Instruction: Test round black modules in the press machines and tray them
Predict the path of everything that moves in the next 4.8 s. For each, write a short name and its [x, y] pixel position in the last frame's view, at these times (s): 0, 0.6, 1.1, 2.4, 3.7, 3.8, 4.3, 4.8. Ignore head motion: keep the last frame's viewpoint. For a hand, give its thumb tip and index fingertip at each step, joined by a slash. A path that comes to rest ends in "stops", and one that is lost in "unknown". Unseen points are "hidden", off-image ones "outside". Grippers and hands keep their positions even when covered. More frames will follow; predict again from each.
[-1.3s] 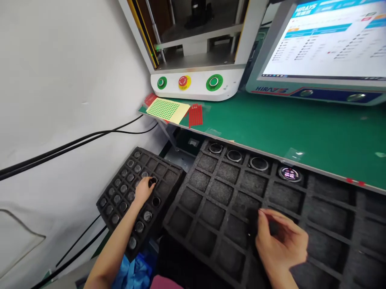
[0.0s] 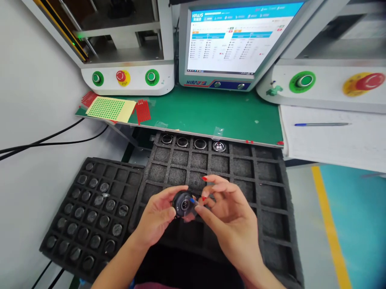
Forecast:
clear plastic film with blue tab: [191, 202] [201, 216] [203, 216] [199, 213] [202, 214] [202, 215] [204, 215] [205, 215]
small red sticker: [204, 198] [233, 243] hidden hidden [214, 222] [214, 224] [223, 221] [215, 206]
small red sticker: [205, 178] hidden hidden hidden [231, 190] [229, 191] [218, 184] [227, 184]
left hand: [180, 210]/[186, 188] [185, 200]/[191, 205] [198, 213]/[204, 220] [200, 222]/[206, 225] [202, 230]/[209, 230] [200, 232]/[210, 230] [197, 235]/[208, 232] [203, 225]/[208, 229]
right hand: [202, 205]/[214, 195] [221, 255]/[222, 248] unknown

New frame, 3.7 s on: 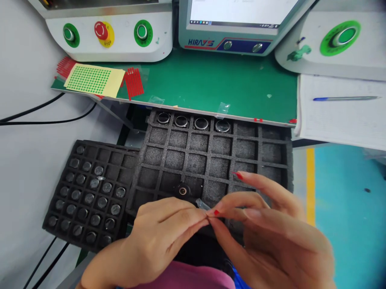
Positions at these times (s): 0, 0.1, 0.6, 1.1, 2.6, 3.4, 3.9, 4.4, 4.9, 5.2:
clear plastic film with blue tab: [203, 206] [202, 206] [205, 205] [206, 206] [209, 212] [208, 195] [200, 92] [208, 96] [206, 99] [206, 99]
small red sticker: [217, 213] [217, 215] [227, 211] [218, 194] [218, 213] [225, 191] hidden hidden hidden hidden
small red sticker: [239, 176] [237, 177] [223, 169] [234, 168] [216, 171] [217, 163] hidden hidden hidden hidden
left hand: [201, 220]/[209, 219] [198, 222]/[209, 219] [194, 223]/[207, 220] [202, 215]/[207, 217] [201, 214]/[205, 220] [203, 204]/[202, 196] [193, 99]/[195, 102] [191, 112]/[206, 100] [184, 189]/[186, 180] [193, 191]/[191, 189]
right hand: [220, 221]/[245, 216] [221, 219]/[244, 214] [218, 206]/[240, 187] [220, 215]/[251, 195] [209, 214]/[232, 194] [215, 195]/[230, 170] [214, 161]/[224, 155] [212, 159]/[217, 157] [213, 161]/[220, 162] [217, 175]/[229, 168]

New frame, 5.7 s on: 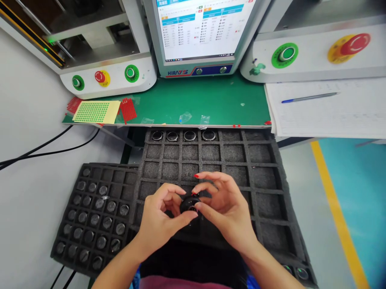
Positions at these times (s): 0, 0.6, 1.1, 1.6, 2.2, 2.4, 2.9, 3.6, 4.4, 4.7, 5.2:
round black watch module: [191, 206] [191, 212] [185, 219] [195, 237] [194, 231] [193, 223] [202, 219] [201, 218] [196, 201] [199, 207] [203, 208]
small red sticker: [195, 194] [203, 195] [207, 205] [211, 209] [210, 211] [218, 204] [209, 227] [207, 223] [203, 201] [206, 203] [210, 207]
small red sticker: [197, 176] hidden hidden hidden hidden hidden hidden hidden [187, 177] [182, 185] [185, 190]
left hand: [196, 213]/[188, 199] [200, 238]/[193, 192] [200, 248]/[191, 193] [212, 277]/[202, 206] [209, 267]/[202, 201] [203, 247]/[194, 195] [208, 241]/[208, 195] [205, 240]/[206, 195] [203, 205]/[208, 211] [207, 214]/[215, 209] [209, 215]/[216, 210]
right hand: [197, 201]/[210, 178] [208, 193]/[220, 182] [210, 204]/[230, 195] [208, 209]/[232, 202] [210, 209]/[230, 197] [217, 206]/[238, 203] [206, 225]/[217, 203] [203, 222]/[208, 195] [210, 198]/[211, 184] [207, 197]/[207, 188] [213, 202]/[214, 190]

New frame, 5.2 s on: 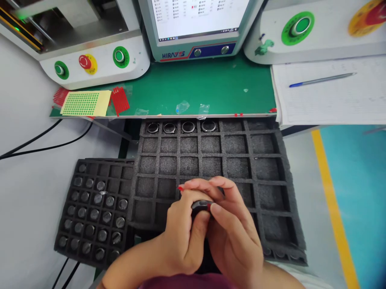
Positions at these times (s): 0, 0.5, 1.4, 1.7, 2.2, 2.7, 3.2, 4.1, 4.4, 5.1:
round black watch module: [201, 207] [210, 207] [187, 206] [164, 109] [162, 93] stops
round black watch module: [101, 185] [101, 185] [101, 185] [101, 185] [101, 185] [97, 192] [96, 191] [157, 212] [162, 209] [152, 188]
clear plastic film: hidden hidden hidden hidden hidden hidden hidden [161, 212] [169, 206] [231, 139]
left hand: [207, 214]/[216, 209] [213, 213]/[223, 206] [179, 182]/[189, 201] [164, 97]/[168, 112] [161, 95]/[158, 89] [104, 186]/[101, 186] [99, 185]/[97, 184] [142, 205]/[158, 199] [149, 210]/[160, 199] [146, 187]/[156, 180]
right hand: [212, 202]/[214, 189] [214, 196]/[213, 191] [194, 169]/[197, 167] [196, 167]/[198, 168] [197, 168]/[203, 169] [193, 171]/[206, 172] [191, 173]/[201, 173] [175, 208]/[169, 195] [175, 205]/[174, 206] [223, 141]/[224, 148]

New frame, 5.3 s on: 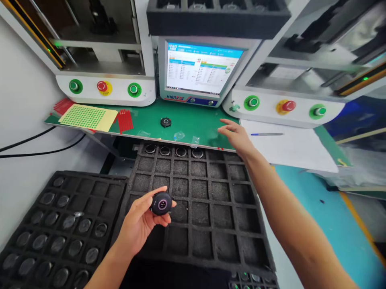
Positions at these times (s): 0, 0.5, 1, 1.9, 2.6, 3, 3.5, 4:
round black watch module: [162, 204] [163, 202] [184, 229] [189, 244] [188, 245] [189, 242] [186, 235] [183, 224]
clear plastic film: [220, 132] [216, 134] [211, 136] stops
left hand: [156, 195]/[167, 188] [174, 208]/[174, 198] [189, 249]/[182, 207] [201, 282]/[194, 217] [201, 287]/[195, 219] [199, 280]/[194, 217] [200, 275]/[192, 213] [194, 251]/[189, 206]
right hand: [217, 130]/[219, 136] [200, 150]/[200, 145] [190, 225]/[182, 224] [200, 212]/[216, 210] [198, 215]/[216, 189] [204, 214]/[225, 198] [200, 213]/[217, 203] [206, 211]/[224, 207]

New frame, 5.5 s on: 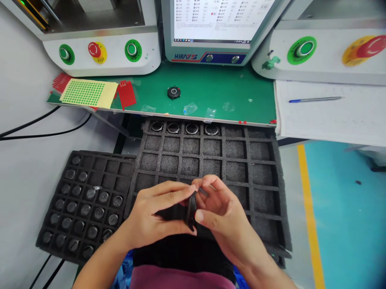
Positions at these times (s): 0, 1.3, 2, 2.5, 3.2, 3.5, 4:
round black watch module: [192, 210] [193, 202] [197, 217] [200, 220] [197, 225] [207, 220] [214, 174]
left hand: [199, 241]/[204, 193] [195, 206]/[206, 196] [191, 195]/[209, 213] [195, 193]/[213, 224] [194, 197]/[206, 221] [213, 190]/[216, 210] [221, 141]/[239, 178]
right hand: [196, 219]/[205, 192] [197, 197]/[193, 198] [218, 238]/[224, 198] [207, 240]/[217, 196] [207, 261]/[221, 198] [198, 254]/[242, 200] [205, 190]/[245, 160]

